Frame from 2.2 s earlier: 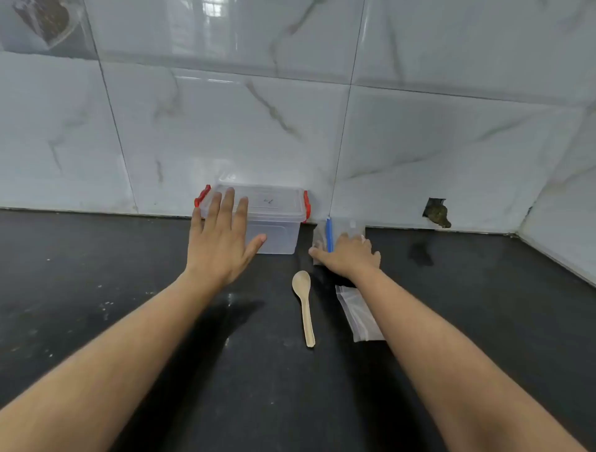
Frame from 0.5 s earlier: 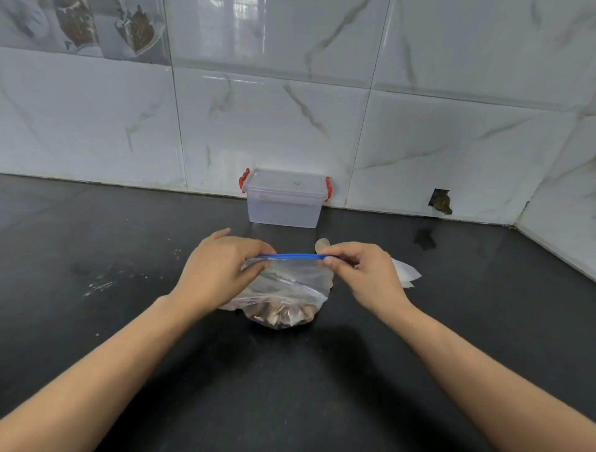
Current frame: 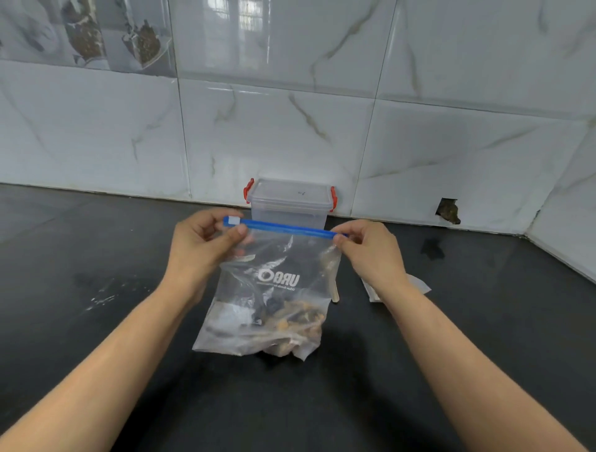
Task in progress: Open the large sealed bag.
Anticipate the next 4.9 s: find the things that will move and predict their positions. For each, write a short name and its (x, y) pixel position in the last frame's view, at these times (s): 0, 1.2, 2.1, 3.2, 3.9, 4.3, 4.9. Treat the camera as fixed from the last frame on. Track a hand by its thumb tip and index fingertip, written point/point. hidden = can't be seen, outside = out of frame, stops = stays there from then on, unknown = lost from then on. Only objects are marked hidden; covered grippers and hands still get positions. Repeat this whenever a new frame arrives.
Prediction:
large zip bag with blue seal: (272, 291) (251, 296) (246, 321) (292, 291) (282, 281) (276, 289) (277, 289)
left hand: (246, 230)/(242, 214) (212, 221)/(208, 223) (260, 293)/(265, 279) (290, 248)/(300, 249) (270, 259)/(276, 255) (260, 279)/(266, 247) (252, 267)/(249, 260)
right hand: (336, 235)/(327, 231) (322, 248)/(319, 245) (292, 290)/(289, 295) (336, 331)/(335, 335) (305, 277)/(295, 267) (277, 297)/(295, 283) (302, 274)/(298, 277)

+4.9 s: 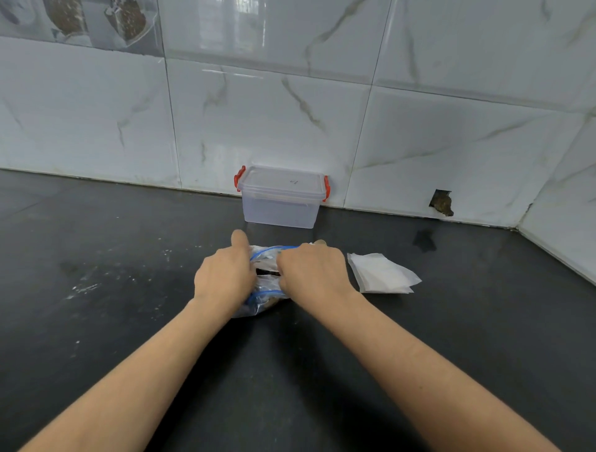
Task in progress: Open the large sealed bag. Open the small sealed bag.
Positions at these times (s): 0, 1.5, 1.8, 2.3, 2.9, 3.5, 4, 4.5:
large zip bag with blue seal: (266, 280) (282, 291) (283, 296) (282, 288) (285, 293) stops
small clear zip bag: hidden hidden hidden hidden (363, 264) (334, 225) (299, 230) (284, 216)
left hand: (241, 257)/(238, 249) (270, 296)/(271, 281) (267, 298)/(271, 289) (271, 276)/(288, 276) (260, 260)/(274, 263) (284, 221)/(294, 205) (274, 232)/(276, 226) (294, 236)/(292, 228)
right hand: (291, 264)/(288, 267) (296, 291)/(290, 273) (297, 306)/(292, 286) (305, 286)/(297, 295) (372, 269)/(373, 275) (353, 216)/(341, 216) (320, 222)/(325, 225) (292, 244)/(285, 238)

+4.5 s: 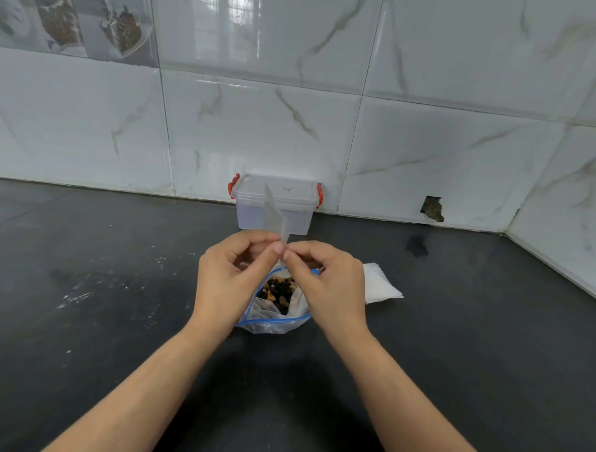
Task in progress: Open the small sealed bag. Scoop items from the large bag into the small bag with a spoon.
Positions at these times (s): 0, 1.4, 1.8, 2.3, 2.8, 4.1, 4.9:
wooden spoon: (314, 260) (314, 260) (314, 260) (317, 269) (309, 282) (307, 300) (311, 279)
small clear zip bag: (277, 224) (255, 251) (249, 245) (246, 249) (255, 271) (256, 279) (252, 266)
left hand: (287, 243)/(284, 235) (282, 270)/(255, 198) (257, 258)/(243, 209) (272, 259)/(250, 214) (284, 288)/(262, 253) (282, 289)/(273, 260) (283, 278)/(267, 227)
right hand: (285, 250)/(278, 244) (253, 240)/(239, 243) (269, 202)/(273, 214) (310, 266)/(324, 263) (318, 276)/(320, 288) (313, 296)/(310, 310) (331, 267)/(321, 272)

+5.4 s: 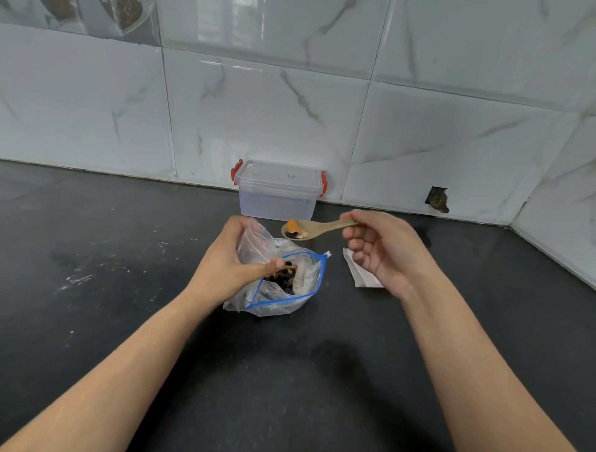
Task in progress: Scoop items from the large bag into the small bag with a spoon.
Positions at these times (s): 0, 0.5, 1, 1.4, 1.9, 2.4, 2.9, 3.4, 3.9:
wooden spoon: (321, 227) (287, 219) (312, 271) (308, 278) (316, 270) (287, 227) (319, 259) (299, 274) (305, 288)
small clear zip bag: (253, 248) (250, 248) (246, 273) (242, 262) (247, 256) (252, 253) (245, 256) (239, 265) (245, 261)
left hand: (286, 262)/(262, 228) (285, 255)/(259, 220) (273, 281)/(257, 250) (271, 268)/(260, 244) (276, 264)/(263, 235) (285, 263)/(272, 231) (272, 261)/(256, 239) (266, 269)/(259, 253) (268, 269)/(267, 255)
right hand: (349, 213)/(339, 218) (297, 205)/(290, 213) (321, 258)/(315, 265) (320, 266)/(310, 274) (336, 262)/(331, 264) (293, 216)/(287, 222) (336, 238)/(331, 248) (306, 257)/(301, 263) (318, 280)/(316, 289)

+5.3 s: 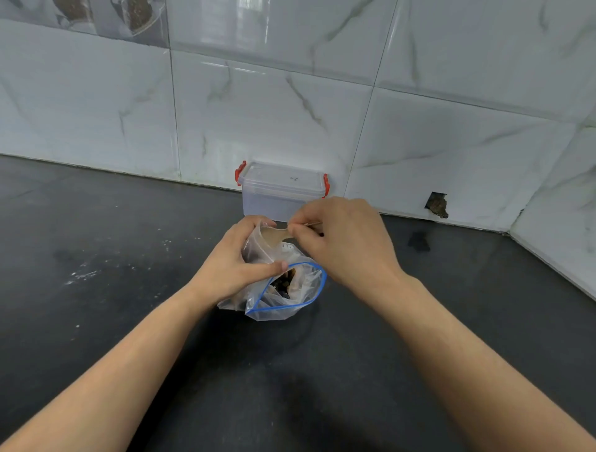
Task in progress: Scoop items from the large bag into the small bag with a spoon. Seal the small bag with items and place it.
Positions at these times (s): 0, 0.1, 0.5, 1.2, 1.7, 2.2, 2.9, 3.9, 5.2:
wooden spoon: (288, 233) (299, 227) (322, 277) (316, 291) stops
small clear zip bag: (257, 253) (258, 251) (254, 246) (251, 232) (257, 232) (257, 235) (267, 238) (267, 246) (263, 233)
left hand: (290, 263)/(283, 226) (291, 262)/(281, 223) (284, 253)/(274, 218) (259, 220)/(272, 214) (246, 206)/(256, 205) (250, 207)/(255, 211) (258, 213)/(262, 210) (264, 218)/(261, 217) (249, 209)/(255, 208)
right hand: (296, 220)/(290, 230) (318, 216)/(313, 228) (340, 266)/(337, 277) (283, 215)/(277, 208) (288, 197)/(286, 215) (276, 205)/(273, 209) (279, 212)/(277, 210) (267, 210)/(265, 214) (277, 203)/(280, 205)

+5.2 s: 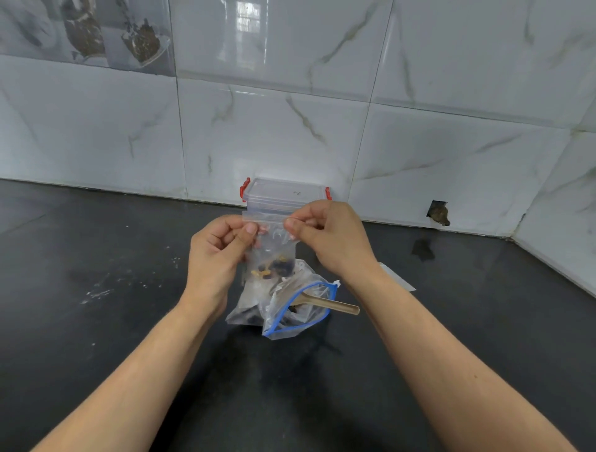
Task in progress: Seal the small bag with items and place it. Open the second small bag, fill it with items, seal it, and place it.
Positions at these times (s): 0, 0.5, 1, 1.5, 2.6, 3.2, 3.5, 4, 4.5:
small clear zip bag: (270, 249) (271, 249) (273, 207) (266, 221) (268, 214) (268, 214) (268, 214) (268, 214) hidden
small clear zip bag: hidden hidden hidden hidden (368, 278) (337, 234) (309, 240) (284, 224) (296, 232)
left hand: (256, 226)/(261, 225) (252, 225)/(256, 221) (259, 205)/(257, 191) (253, 223)/(252, 217) (290, 239)/(299, 236) (298, 240)/(303, 217) (282, 238)/(289, 221) (287, 240)/(287, 225) (290, 242)/(301, 231)
right hand: (282, 219)/(284, 221) (288, 222)/(287, 227) (292, 207)/(288, 205) (287, 223)/(282, 222) (372, 295)/(380, 282) (371, 232)/(354, 233) (332, 222)/(326, 211) (284, 233)/(282, 231) (306, 232)/(297, 239)

